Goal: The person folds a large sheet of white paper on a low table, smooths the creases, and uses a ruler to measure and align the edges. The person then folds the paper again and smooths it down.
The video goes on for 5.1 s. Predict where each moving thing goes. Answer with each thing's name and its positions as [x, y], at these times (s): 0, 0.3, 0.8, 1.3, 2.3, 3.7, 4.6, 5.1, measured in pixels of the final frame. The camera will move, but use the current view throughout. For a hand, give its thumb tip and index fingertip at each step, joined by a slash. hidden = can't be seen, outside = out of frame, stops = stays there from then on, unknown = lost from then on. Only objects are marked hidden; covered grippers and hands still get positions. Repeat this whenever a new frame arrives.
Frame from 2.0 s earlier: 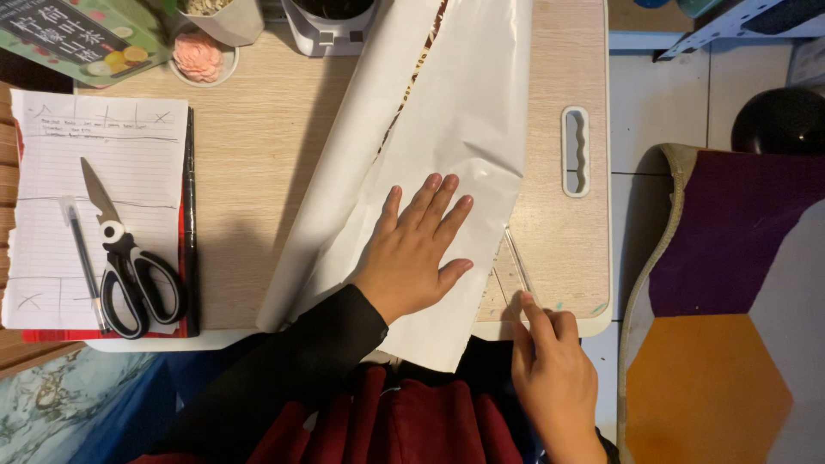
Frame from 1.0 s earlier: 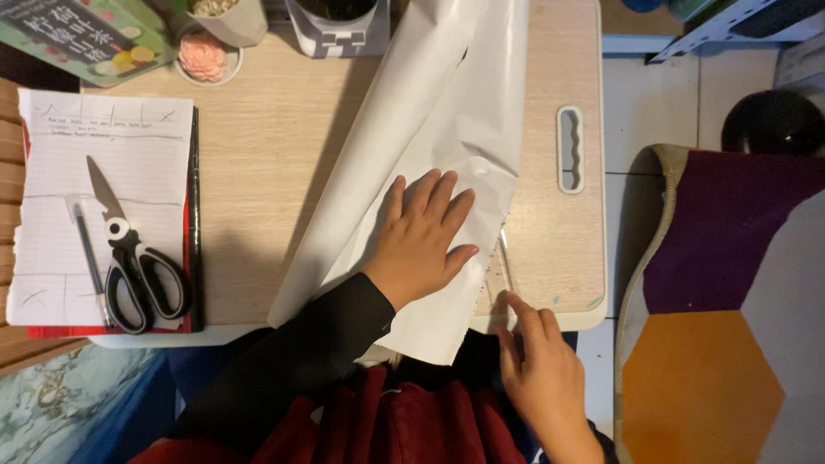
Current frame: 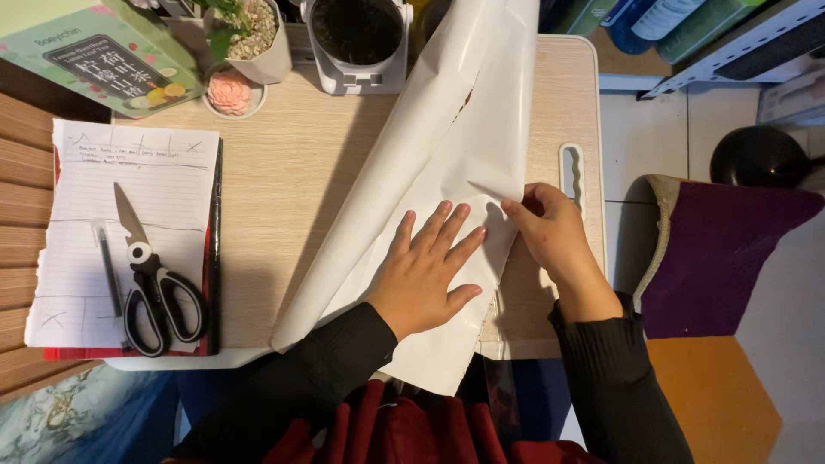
batik wrapping paper sheet with white back: [451, 183] [458, 182] [464, 176] [466, 178] [459, 189] [465, 197] [468, 200] [468, 190]
clear plastic ruler: [492, 338] [492, 338] [492, 338] [492, 338] [492, 338] [492, 338] [514, 307] [520, 303]
left hand: [479, 290]/[482, 229] [478, 291]/[481, 230] [478, 290]/[480, 229] [478, 293]/[480, 230] [478, 296]/[473, 236] [479, 302]/[483, 243] [479, 301]/[482, 243] [495, 270]/[481, 248]
right hand: [510, 204]/[515, 204] [527, 183]/[530, 177] [533, 164]/[512, 157] [549, 134]/[561, 119] [504, 128]/[534, 89] [470, 396]/[506, 343] [514, 358]/[514, 318] [523, 359]/[524, 319]

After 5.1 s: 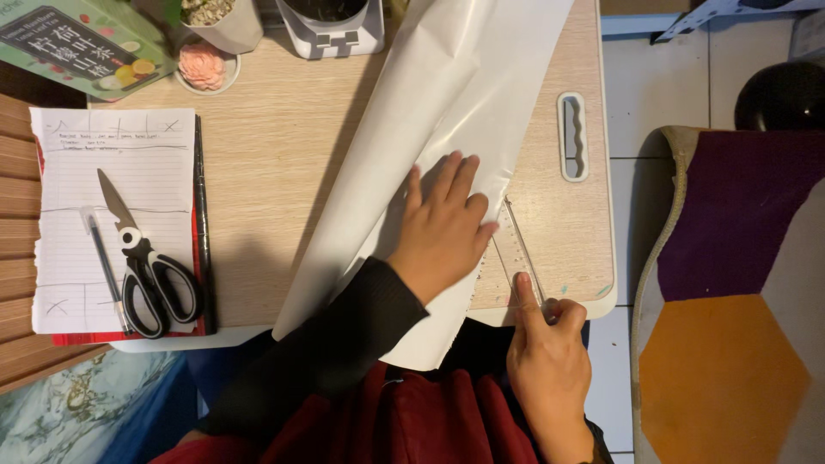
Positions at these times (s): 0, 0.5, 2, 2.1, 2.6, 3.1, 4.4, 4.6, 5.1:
batik wrapping paper sheet with white back: [458, 142] [463, 133] [459, 132] [459, 132] [444, 166] stops
clear plastic ruler: [514, 258] [517, 247] [530, 212] [534, 211] [533, 213] [526, 208] [534, 183] [530, 174] [555, 161]
left hand: [490, 226]/[475, 204] [488, 216]/[485, 158] [487, 218]/[484, 158] [488, 219]/[485, 158] [507, 170]/[498, 132] [500, 187]/[498, 125] [509, 171]/[503, 104] [509, 170]/[498, 102] [515, 163]/[500, 102]
right hand: [522, 316]/[522, 275] [519, 300]/[516, 259] [534, 264]/[533, 226] [540, 266]/[540, 228] [541, 273]/[537, 233] [524, 259]/[525, 218] [532, 237]/[534, 194] [523, 227]/[530, 187] [551, 221]/[558, 181]

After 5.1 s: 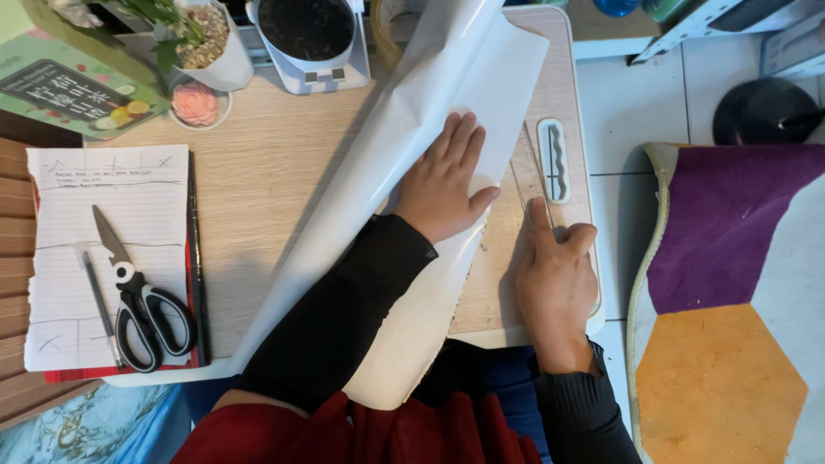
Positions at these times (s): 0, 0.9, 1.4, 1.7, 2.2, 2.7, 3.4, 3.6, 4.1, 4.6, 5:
batik wrapping paper sheet with white back: [432, 191] [433, 190] [432, 190] [435, 187] [429, 187] [433, 184] [431, 185] [431, 184] [430, 181] [435, 198] [420, 213]
clear plastic ruler: [531, 183] [531, 150] [530, 134] [543, 126] [547, 109] [551, 98] [590, 98] [624, 98] hidden hidden hidden
left hand: [494, 186]/[477, 129] [505, 158]/[494, 101] [508, 158]/[492, 103] [514, 157]/[496, 91] [515, 156]/[495, 89] [513, 151]/[496, 87] [514, 152]/[496, 86] [515, 152]/[497, 87] [494, 141]/[488, 106] [464, 151]/[484, 125] [408, 269]/[396, 212]
right hand: [532, 240]/[537, 202] [534, 208]/[538, 171] [530, 189]/[534, 152] [543, 199]/[552, 163] [547, 190]/[555, 151] [552, 190]/[561, 150] [582, 175]/[598, 143] [613, 191]/[631, 158] [594, 269]/[617, 250] [485, 250]/[483, 207] [463, 247]/[472, 200]

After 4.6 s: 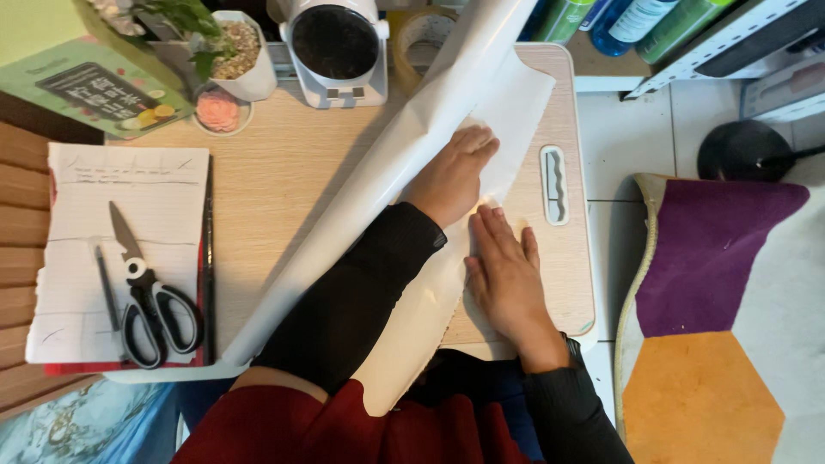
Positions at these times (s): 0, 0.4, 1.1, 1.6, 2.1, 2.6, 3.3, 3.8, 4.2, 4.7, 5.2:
batik wrapping paper sheet with white back: [445, 209] [431, 222] [418, 230] [398, 225] [414, 222] [408, 228] [392, 241] [398, 266] [395, 263] [393, 262] [393, 281]
left hand: [475, 167]/[495, 144] [415, 274]/[408, 219] [355, 278]/[364, 249] [282, 224]/[257, 176] [262, 207]/[262, 201] [256, 203]/[260, 198] [280, 214]/[283, 209] [328, 250]/[334, 233] [327, 245]/[332, 228] [328, 245]/[334, 229] [354, 252]/[337, 242]
right hand: [489, 262]/[490, 220] [469, 257]/[480, 213] [464, 297]/[487, 244] [476, 286]/[490, 253] [539, 254]/[538, 229] [558, 278]/[540, 246] [550, 248]/[574, 232] [425, 185]/[426, 187] [424, 184]/[428, 186] [426, 183]/[428, 186] [409, 193]/[409, 186]

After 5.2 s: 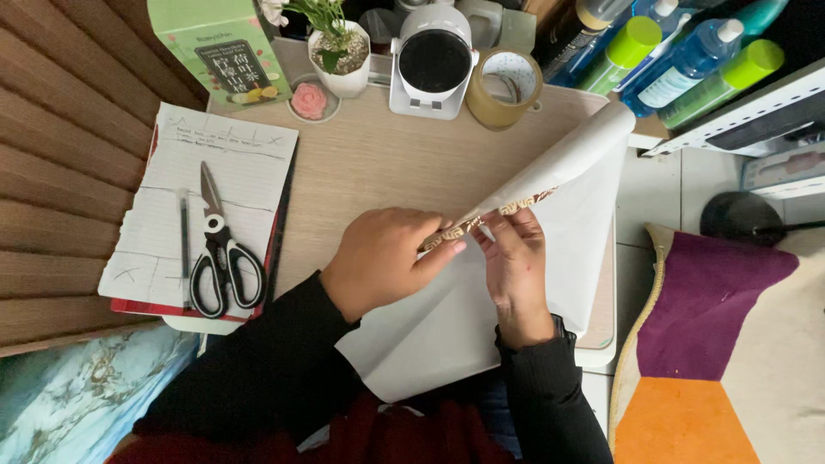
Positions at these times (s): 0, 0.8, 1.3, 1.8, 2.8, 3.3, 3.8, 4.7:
batik wrapping paper sheet with white back: [474, 284] [597, 315] [637, 294] [717, 253] [450, 247] [447, 252] [454, 242] [457, 249]
curled batik wrapping paper sheet: hidden [480, 191] [429, 219] [553, 167] stops
left hand: [456, 249]/[435, 240] [380, 161]/[376, 156] [401, 128]/[412, 98] [405, 211]/[412, 151] [329, 197]/[317, 117] [323, 187]/[307, 100] [330, 161]/[294, 97] [416, 336]/[412, 295]
right hand: [494, 211]/[496, 205] [706, 337]/[729, 286] unknown

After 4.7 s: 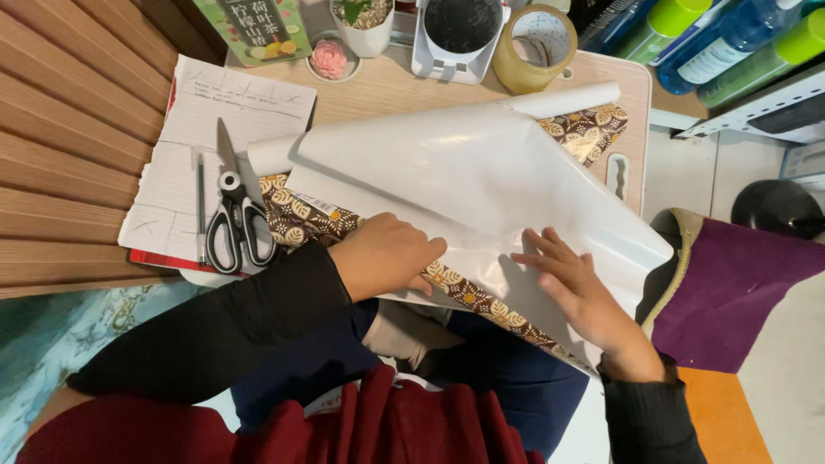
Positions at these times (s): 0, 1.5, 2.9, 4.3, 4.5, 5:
left hand: [425, 299]/[422, 258] [432, 303]/[428, 267] [429, 305]/[425, 279] [451, 316]/[441, 287] [456, 311]/[452, 282] [436, 289]/[440, 281]
right hand: [530, 285]/[514, 259] [433, 300]/[455, 275] [453, 318]/[448, 292] [467, 311]/[490, 302] [465, 311]/[496, 299] [495, 295]/[500, 288]

